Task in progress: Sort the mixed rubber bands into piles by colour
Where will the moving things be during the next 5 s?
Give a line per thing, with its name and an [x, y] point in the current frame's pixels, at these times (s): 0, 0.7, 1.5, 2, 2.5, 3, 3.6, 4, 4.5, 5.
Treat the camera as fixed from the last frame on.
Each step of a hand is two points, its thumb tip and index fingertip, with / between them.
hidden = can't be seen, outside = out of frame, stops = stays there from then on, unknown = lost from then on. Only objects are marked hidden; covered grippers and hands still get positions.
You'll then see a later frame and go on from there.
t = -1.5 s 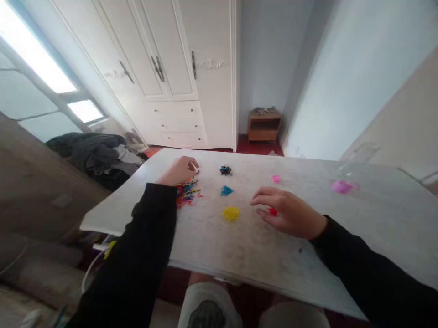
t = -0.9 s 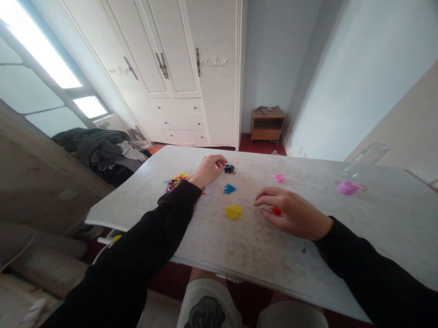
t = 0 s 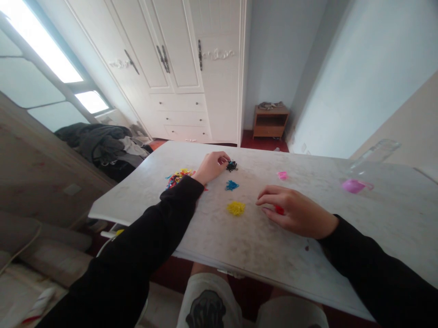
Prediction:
yellow rubber band: hidden hidden hidden hidden hidden hidden hidden [235, 174] [271, 176] [264, 176]
left hand: [226, 164]/[230, 162] [234, 182]/[234, 178] [198, 171]/[198, 172] [194, 173]/[197, 173] [198, 166]/[199, 163] [199, 168]/[198, 162] [204, 164]/[201, 158] [236, 173]/[231, 165] [274, 176]/[265, 169] [264, 178]/[257, 172]
right hand: [265, 209]/[257, 211] [266, 211]/[258, 214] [266, 211]/[258, 214] [266, 212]/[257, 215] [266, 213]/[258, 215] [265, 213]/[258, 216] [267, 212]/[258, 215] [266, 200]/[258, 199] [275, 179]/[273, 183] [278, 184]/[278, 191]

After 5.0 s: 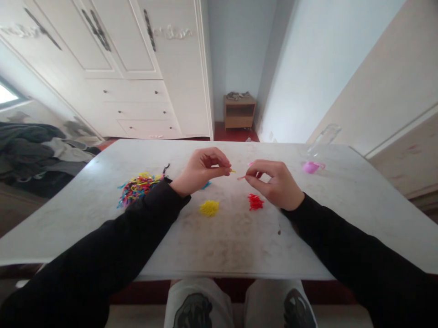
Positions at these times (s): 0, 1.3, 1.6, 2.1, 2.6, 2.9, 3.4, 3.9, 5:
red rubber band: [241, 178] [253, 195] hidden hidden hidden hidden hidden hidden hidden
left hand: [234, 173]/[226, 166] [219, 200]/[222, 189] [217, 201]/[221, 191] [187, 154]/[185, 153] [166, 167]/[164, 166] [160, 178]/[163, 174] [163, 169]/[165, 162] [168, 168]/[170, 162] [223, 177]/[219, 171]
right hand: [248, 177]/[249, 183] [255, 193]/[260, 197] [254, 193]/[259, 197] [254, 183]/[260, 191] [253, 184]/[257, 191] [252, 185]/[257, 192] [251, 186]/[256, 193] [250, 187]/[255, 194] [237, 206]/[216, 185]

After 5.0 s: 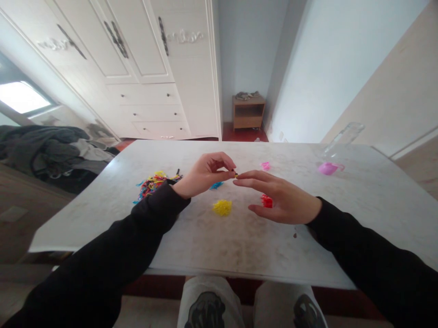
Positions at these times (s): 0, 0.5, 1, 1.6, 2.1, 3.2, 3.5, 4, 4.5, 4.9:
black rubber band: [235, 171] [234, 172] [235, 172] [232, 171] [213, 154] hidden hidden hidden hidden hidden
yellow rubber band: [236, 176] [236, 174] [237, 176] [237, 174] [239, 175] [227, 204] hidden hidden hidden hidden
left hand: [238, 176]/[233, 171] [238, 177]/[235, 173] [238, 177]/[236, 174] [236, 177]/[232, 174] [216, 156]/[212, 154] [206, 156]/[205, 155] [188, 172]/[186, 171] [184, 188]/[183, 186] [185, 183]/[183, 182] [195, 179]/[198, 176]
right hand: [251, 206]/[231, 184] [252, 202]/[232, 179] [253, 200]/[233, 182] [253, 199]/[234, 181] [255, 199]/[238, 184] [245, 227]/[224, 215] [246, 218]/[231, 213] [247, 211]/[236, 209] stops

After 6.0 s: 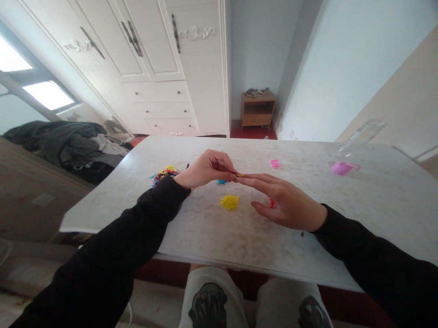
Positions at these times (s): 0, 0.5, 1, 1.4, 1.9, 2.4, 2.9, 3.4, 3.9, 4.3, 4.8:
black rubber band: [237, 173] [237, 176] [219, 151] [219, 154] hidden hidden hidden hidden hidden hidden hidden
yellow rubber band: [240, 175] [239, 178] [237, 181] [236, 185] [235, 195] hidden hidden hidden hidden hidden hidden
left hand: [238, 181]/[232, 174] [240, 176]/[232, 173] [218, 150]/[215, 151] [220, 152]/[219, 153] [210, 150]/[212, 150] [199, 156]/[199, 157] [190, 166]/[187, 167] [187, 174]/[188, 169] [188, 173]/[190, 166] [187, 169]/[190, 163] [185, 171]/[191, 163]
right hand: [255, 203]/[234, 182] [255, 202]/[235, 182] [256, 204]/[235, 189] [255, 208]/[234, 193] [252, 215]/[232, 203] [254, 212]/[236, 203] [253, 212]/[240, 208] [253, 212]/[241, 209] [254, 213]/[241, 211] stops

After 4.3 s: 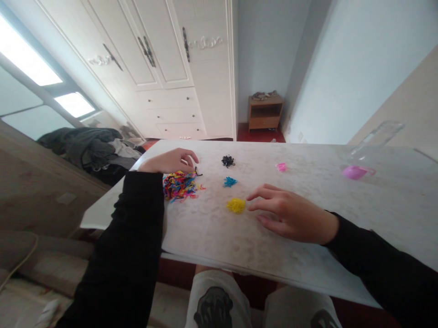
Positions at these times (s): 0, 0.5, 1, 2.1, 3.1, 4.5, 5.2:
pink rubber band: hidden hidden hidden [222, 164] [242, 184] [249, 180] [281, 165]
left hand: [194, 172]/[197, 166] [192, 174]/[198, 166] [195, 175]/[200, 165] [226, 172]/[219, 164] [244, 188]/[239, 178] [234, 176]/[232, 176] [234, 178]/[234, 179]
right hand: [259, 218]/[247, 216] [259, 219]/[246, 217] [259, 219]/[247, 219] [259, 212]/[243, 201] [257, 210]/[240, 189] [262, 202]/[248, 185] [286, 172]/[283, 166]

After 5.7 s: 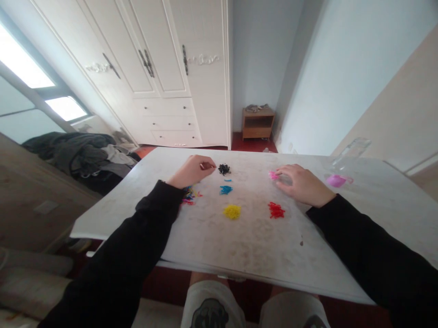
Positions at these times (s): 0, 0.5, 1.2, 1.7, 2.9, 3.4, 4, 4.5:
black rubber band: [195, 177] [195, 177] [199, 181] [201, 179] hidden hidden hidden [204, 180]
left hand: [213, 170]/[215, 171] [198, 174]/[200, 173] [197, 180]/[202, 180] [199, 184]/[202, 182] [196, 194]/[199, 191] [198, 191]/[198, 190] [202, 186]/[200, 186] [206, 177]/[202, 176]
right hand: [276, 181]/[273, 175] [272, 183]/[269, 180] [270, 187]/[266, 186] [268, 190]/[265, 189] [266, 192]/[263, 192] [266, 193]/[262, 193] stops

